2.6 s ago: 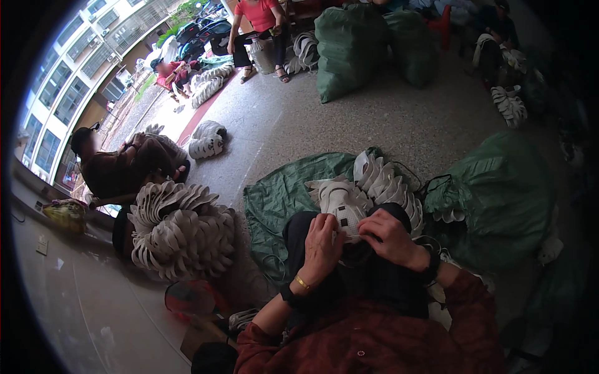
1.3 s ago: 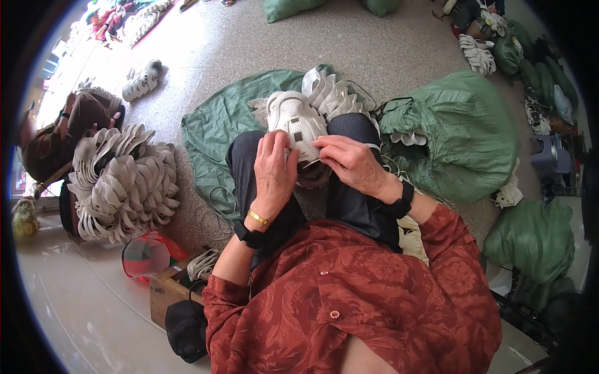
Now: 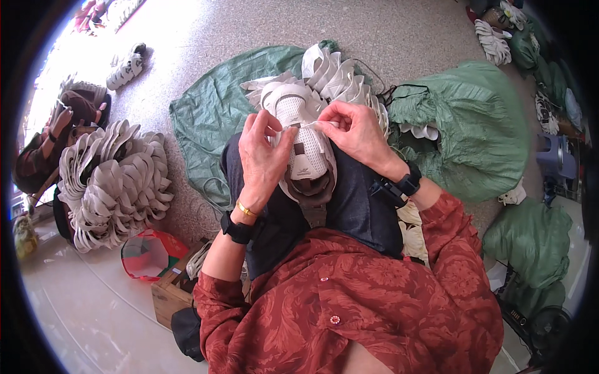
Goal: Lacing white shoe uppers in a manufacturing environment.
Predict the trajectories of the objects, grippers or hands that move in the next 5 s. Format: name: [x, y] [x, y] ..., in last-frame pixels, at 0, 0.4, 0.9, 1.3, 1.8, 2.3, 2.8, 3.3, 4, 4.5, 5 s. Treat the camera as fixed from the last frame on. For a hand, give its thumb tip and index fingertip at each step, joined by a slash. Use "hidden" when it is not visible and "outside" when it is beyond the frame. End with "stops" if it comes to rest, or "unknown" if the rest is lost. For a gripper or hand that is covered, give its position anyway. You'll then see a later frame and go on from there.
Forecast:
left hand: [294, 131]/[276, 129] [295, 129]/[277, 129] [295, 129]/[278, 130] [295, 128]/[278, 130] [289, 132]/[278, 129] [289, 131]/[283, 126] [273, 126]/[269, 126] [230, 164]/[227, 164] [234, 164]/[230, 161] [173, 190]/[172, 190] [138, 210]/[137, 210]
right hand: [318, 123]/[323, 122] [316, 121]/[320, 119] [316, 123]/[319, 120] [312, 126]/[315, 122] [307, 124]/[310, 119] [297, 123]/[303, 117] [310, 123]/[312, 115] [326, 128]/[324, 121] [334, 129]/[333, 123] [380, 129]/[379, 124] [418, 136]/[415, 133]

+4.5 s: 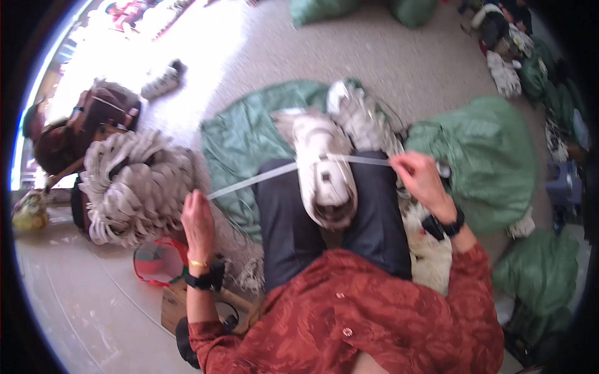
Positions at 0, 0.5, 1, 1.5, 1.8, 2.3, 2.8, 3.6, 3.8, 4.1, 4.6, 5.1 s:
left hand: [204, 199]/[203, 199] [164, 212]/[162, 211] [138, 223]/[137, 223] [132, 227]/[130, 228] [124, 232]/[122, 232] [124, 235]/[122, 234] [124, 231]/[121, 231] [121, 198]/[121, 200] [248, 228]/[243, 230] [281, 208]/[277, 211] [292, 180]/[289, 180] [297, 169]/[292, 167]
right hand: [397, 164]/[396, 160] [430, 172]/[428, 170] [456, 173]/[452, 169] [477, 175]/[473, 171] [486, 171]/[483, 168] [500, 176]/[498, 172] [502, 181]/[500, 181] [499, 150]/[494, 151] [437, 188]/[430, 188] [396, 198]/[386, 195] [365, 180]/[358, 174] [348, 152]/[338, 139]

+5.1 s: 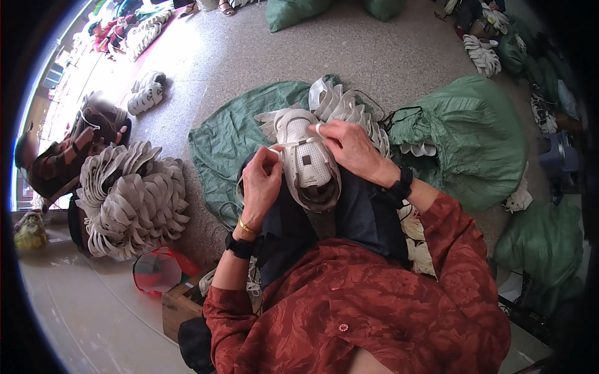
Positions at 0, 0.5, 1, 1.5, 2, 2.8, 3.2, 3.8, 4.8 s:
left hand: [279, 162]/[274, 160] [282, 155]/[277, 155] [282, 151]/[278, 153] [282, 150]/[278, 152] [284, 143]/[280, 146] [288, 147]/[278, 148] [290, 147]/[283, 147] [311, 149]/[288, 142] [310, 149]/[291, 144]
right hand: [326, 138]/[314, 127] [328, 140]/[323, 135] [317, 132]/[311, 127] [312, 136]/[311, 130] [316, 139]/[317, 134] [313, 136]/[322, 132] [313, 141]/[319, 136] [319, 150]/[317, 135] [324, 148]/[323, 142]

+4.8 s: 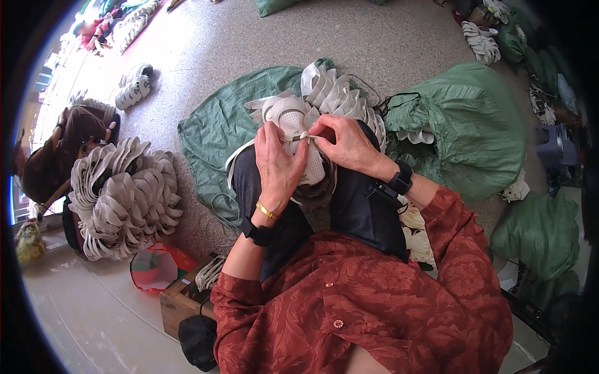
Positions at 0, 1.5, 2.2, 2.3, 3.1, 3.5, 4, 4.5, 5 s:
white shoe upper: [305, 154] [301, 154] [302, 153] [302, 154] [301, 143] [299, 148] [308, 164] stops
white shoelace: [302, 137] [291, 137] [286, 139] [286, 140] [275, 132] [284, 150] [299, 167] [316, 177] [316, 173]
left hand: [303, 140]/[282, 135] [288, 150]/[279, 136] [284, 151]/[276, 134] [284, 151]/[276, 135] [277, 147]/[274, 139] [275, 145]/[271, 135] [296, 158]/[288, 146] [306, 177]/[298, 174] [304, 178]/[296, 177]
right hand: [317, 138]/[316, 132] [308, 139]/[308, 135] [296, 147]/[296, 140] [296, 148]/[295, 141] [280, 146]/[283, 140] [308, 173]/[309, 169] [332, 197]/[339, 192] [343, 193]/[350, 189] [330, 195]/[323, 173]

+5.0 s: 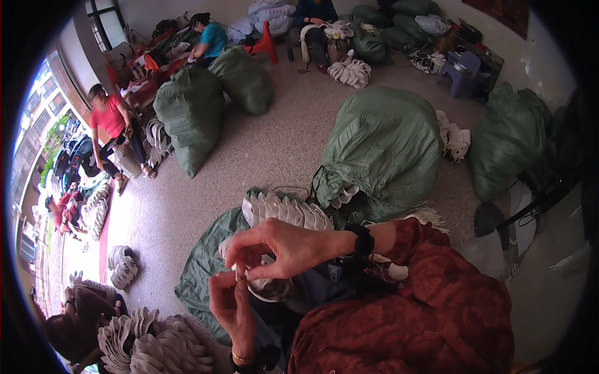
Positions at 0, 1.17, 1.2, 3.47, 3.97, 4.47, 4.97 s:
white shoelace: [239, 273] [225, 251] [225, 251] hidden [226, 229] [254, 238] [242, 267]
left hand: [240, 280]/[236, 281] [229, 258]/[227, 258] [228, 258]/[227, 258] [236, 270]/[231, 270] [247, 268]/[237, 265] [227, 290]/[219, 295] [186, 344]/[186, 349]
right hand: [246, 279]/[236, 271] [226, 238]/[219, 235] [228, 239]/[220, 236] unknown

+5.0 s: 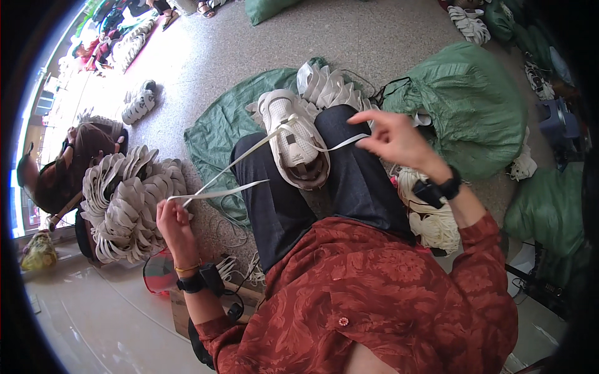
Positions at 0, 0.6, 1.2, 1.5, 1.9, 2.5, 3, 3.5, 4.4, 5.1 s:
left hand: [172, 199]/[170, 205] [245, 153]/[244, 152] [281, 130]/[277, 130] [278, 129]/[276, 130] [283, 138]/[271, 135] [284, 137]/[274, 136] [277, 144]/[267, 143] [268, 154]/[263, 151] [233, 173]/[228, 171] [183, 192]/[179, 192]
right hand: [366, 142]/[357, 122] [320, 128]/[317, 122] [302, 118]/[303, 114] [303, 120]/[305, 116] [313, 143]/[317, 135] [324, 139]/[329, 134] [329, 135]/[330, 129] [338, 132]/[337, 127] [366, 139]/[365, 135] [390, 134]/[390, 131]

